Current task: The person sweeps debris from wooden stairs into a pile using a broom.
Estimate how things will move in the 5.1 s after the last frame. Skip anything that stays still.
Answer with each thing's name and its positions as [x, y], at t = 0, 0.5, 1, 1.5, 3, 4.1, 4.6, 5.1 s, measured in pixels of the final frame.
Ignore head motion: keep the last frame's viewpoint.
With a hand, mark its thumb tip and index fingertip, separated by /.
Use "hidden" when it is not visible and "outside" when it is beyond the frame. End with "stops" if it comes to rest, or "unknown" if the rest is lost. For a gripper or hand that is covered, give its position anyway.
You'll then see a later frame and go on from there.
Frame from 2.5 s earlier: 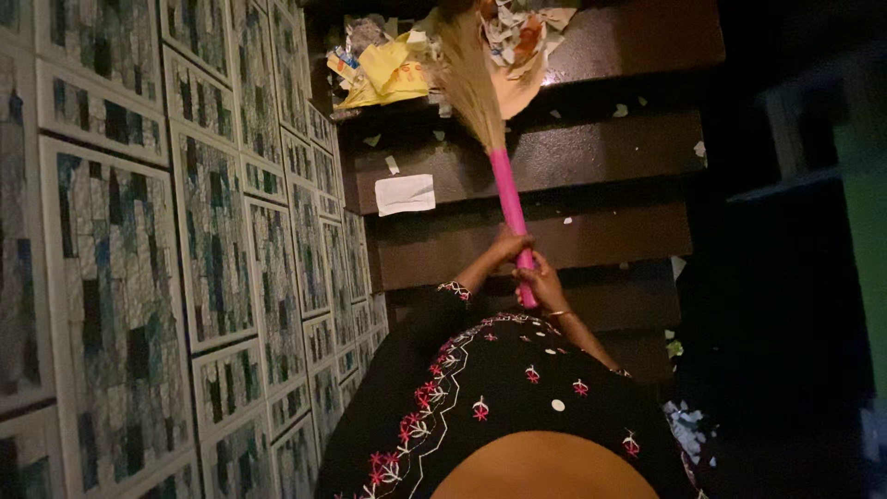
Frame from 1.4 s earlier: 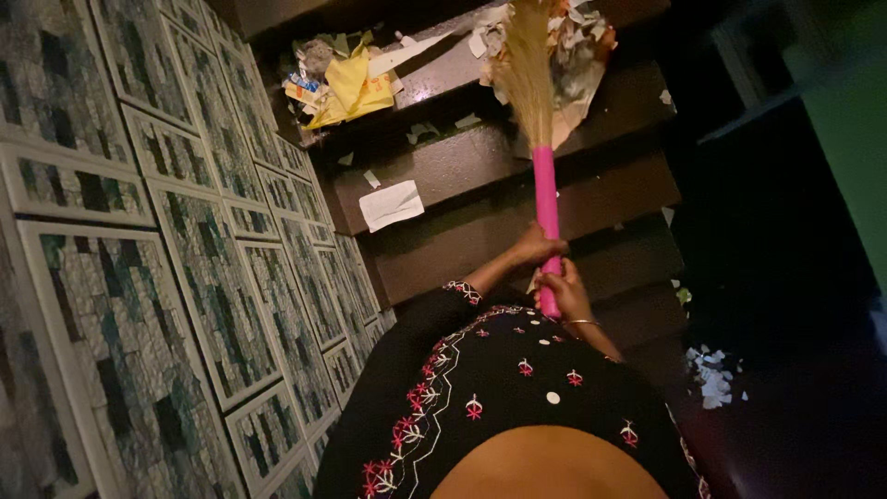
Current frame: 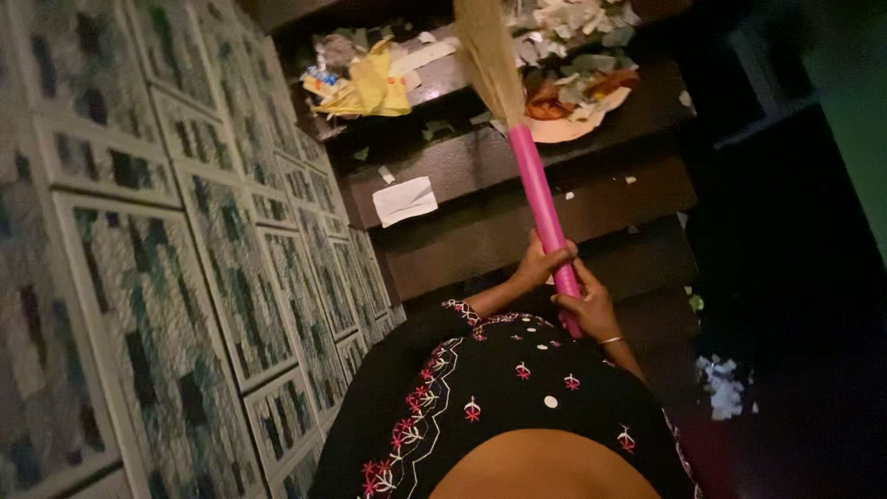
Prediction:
grass broom with pink handle: [524, 146] [422, 152] [447, 138] [472, 142] [492, 146] [503, 149] [493, 151] [485, 150]
yellow wrapper: [369, 86] [369, 86] [369, 86] [451, 40] [451, 98] stops
blue and silver wrapper: [327, 72] [327, 72] [376, 45] [407, 28] [393, 82] stops
long white paper strip: [427, 54] [427, 54] [427, 54] [499, 16] [515, 49] stops
left hand: [571, 250]/[556, 233] [513, 208]/[495, 199] [532, 189]/[506, 184] [558, 215]/[554, 211] [556, 191]/[560, 194] [565, 199]/[573, 205] [571, 191]/[572, 197] [562, 187]/[571, 193]
right hand: [556, 300]/[573, 255] [520, 251]/[512, 212] [530, 232]/[525, 197] [580, 265]/[574, 219] [601, 239]/[583, 196] [591, 257]/[585, 206] [585, 243]/[577, 202] [576, 246]/[566, 230]

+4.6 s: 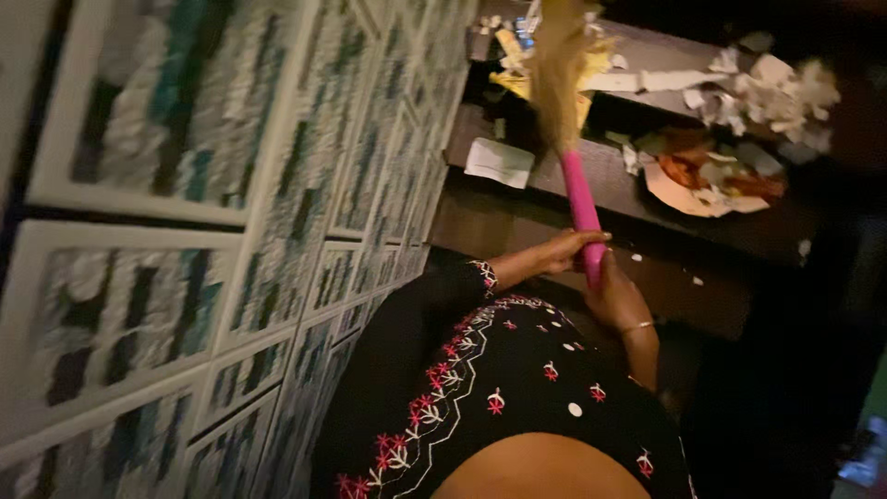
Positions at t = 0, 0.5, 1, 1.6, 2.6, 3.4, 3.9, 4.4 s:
grass broom with pink handle: [570, 152] [564, 147] [557, 143] [571, 153] [580, 147] [592, 145] [577, 141] [569, 101]
yellow wrapper: [579, 76] [579, 76] [579, 76] [579, 76] [579, 76] [579, 76] [571, 56] [527, 57]
left hand: [607, 235]/[602, 242] [602, 226]/[604, 238] [596, 221]/[598, 233] [602, 229]/[603, 241] [608, 228]/[607, 236] [614, 230]/[613, 236] [610, 228]/[616, 232] [607, 194]/[603, 186]
right hand: [586, 285]/[606, 246] [575, 283]/[576, 265] [572, 288]/[566, 280] [575, 287]/[573, 278] [575, 290]/[576, 280] [581, 293]/[578, 274] [593, 302]/[594, 283] [594, 267]/[592, 236]

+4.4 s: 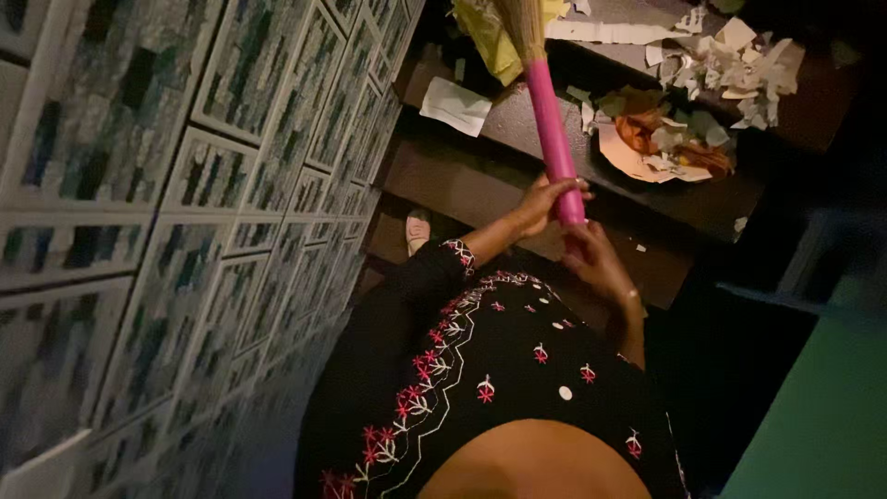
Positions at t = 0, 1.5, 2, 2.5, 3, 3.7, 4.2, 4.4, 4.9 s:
grass broom with pink handle: [539, 80] [475, 79] [501, 79] [494, 97] [539, 121] [607, 147] [629, 173] [639, 170] [601, 127]
yellow wrapper: [496, 30] [543, 88] stops
pile of torn paper scraps: [732, 65] [732, 65] [732, 65] [732, 65] [732, 65] [804, 132] [777, 143] [787, 145] [800, 120]
blue and silver wrapper: outside outside outside outside [600, 44] [706, 99] [704, 116] [703, 123] [701, 142]
left hand: [575, 180]/[571, 171] [510, 151]/[496, 147] [520, 169]/[505, 159] [516, 180]/[499, 169] [533, 201]/[525, 198] [567, 217]/[558, 197] [569, 235]/[564, 208] [568, 232]/[570, 205] [549, 209]/[550, 173]
right hand: [562, 258]/[561, 226] [500, 209]/[504, 195] [499, 220]/[506, 209] [494, 226]/[499, 216] [500, 234]/[511, 226] [538, 228]/[548, 227] [550, 232]/[557, 228] [546, 239]/[557, 229] [517, 230]/[538, 205]

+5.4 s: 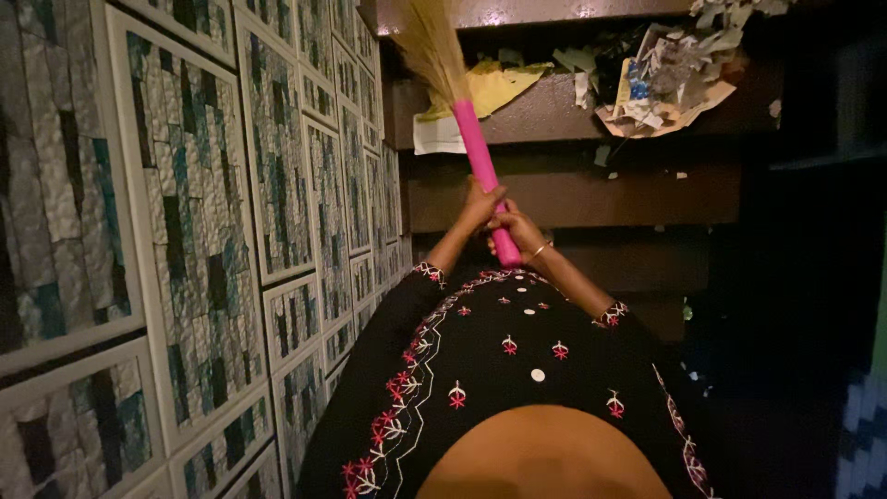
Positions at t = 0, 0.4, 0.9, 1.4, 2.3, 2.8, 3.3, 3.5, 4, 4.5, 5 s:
grass broom with pink handle: [466, 111] [494, 100] [567, 70] [587, 41] [617, 14] [582, 21] [593, 37] [589, 55] [585, 103] [583, 124] [693, 77]
pile of torn paper scraps: [704, 42] [704, 42] [704, 42] [704, 42] outside outside outside outside [716, 7] outside outside
left hand: [505, 184]/[487, 174] [536, 174]/[507, 164] [575, 161]/[556, 151] [595, 128]/[580, 106] [587, 118]/[589, 70] [532, 109]/[545, 63] [527, 117]/[544, 79] [531, 129]/[545, 97] [556, 217]/[546, 198] [570, 273]/[566, 259] [644, 228]/[640, 192]
right hand: [493, 223]/[491, 200] [522, 209]/[518, 202] [551, 186]/[553, 179] [564, 148]/[560, 150] [555, 122]/[555, 122] [514, 100]/[489, 98] [502, 108]/[482, 103] [492, 129]/[471, 129] [512, 224]/[511, 223] [544, 292]/[553, 271] [607, 247]/[616, 231]

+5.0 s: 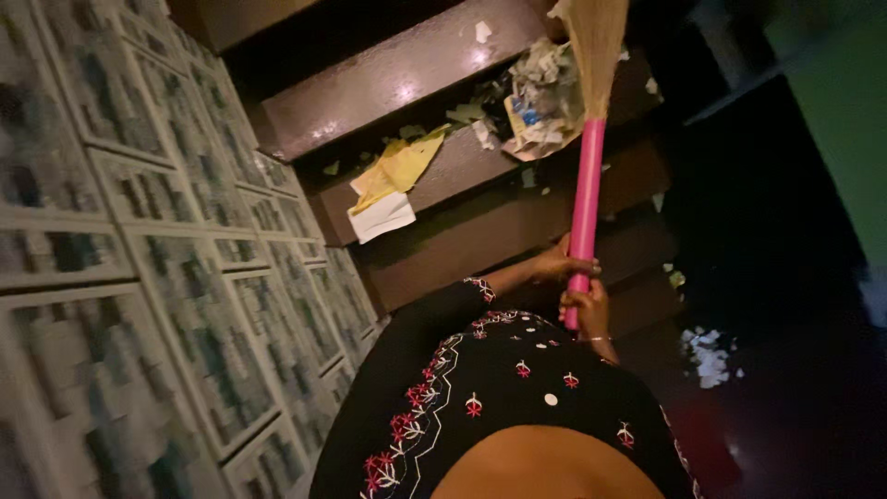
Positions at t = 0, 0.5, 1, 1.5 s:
grass broom with pink handle: [593, 132] [618, 78] [555, 98] [493, 139]
left hand: [595, 269]/[584, 235] [641, 181]/[635, 184] [633, 192]/[635, 197] [593, 204]/[600, 207]
right hand: [570, 293]/[574, 274] [603, 197]/[610, 195] [594, 222]/[611, 192] [573, 240]/[576, 210]

